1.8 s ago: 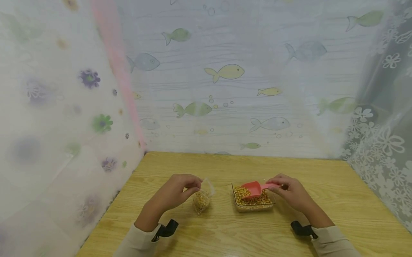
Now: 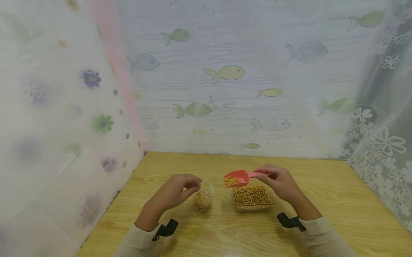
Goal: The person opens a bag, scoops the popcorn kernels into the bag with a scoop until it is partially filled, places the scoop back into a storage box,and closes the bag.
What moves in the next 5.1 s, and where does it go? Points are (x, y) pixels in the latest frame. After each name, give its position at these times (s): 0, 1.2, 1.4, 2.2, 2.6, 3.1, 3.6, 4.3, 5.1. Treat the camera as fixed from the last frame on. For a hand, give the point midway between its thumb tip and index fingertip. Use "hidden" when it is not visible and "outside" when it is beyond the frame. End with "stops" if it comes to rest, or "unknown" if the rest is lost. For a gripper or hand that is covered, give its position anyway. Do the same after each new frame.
red plastic scoop: (240, 178) (210, 177) (209, 177) (213, 173) (239, 174) (256, 189) stops
left hand: (198, 191) (196, 187) (196, 186) (196, 186) (197, 187) (198, 187) (199, 187) (200, 179) (206, 174)
right hand: (253, 175) (221, 172) (219, 172) (221, 170) (251, 171) (267, 185) (265, 186) (244, 187) (203, 197)

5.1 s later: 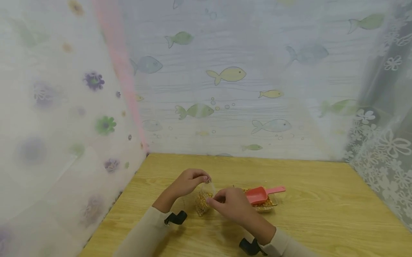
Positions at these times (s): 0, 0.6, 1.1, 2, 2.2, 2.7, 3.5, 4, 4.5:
small clear bag of popcorn kernels: (205, 199) (206, 199) (213, 196) stops
left hand: (208, 178) (209, 179) (201, 180) (201, 181) stops
right hand: (207, 202) (211, 200) (221, 191) (204, 184) stops

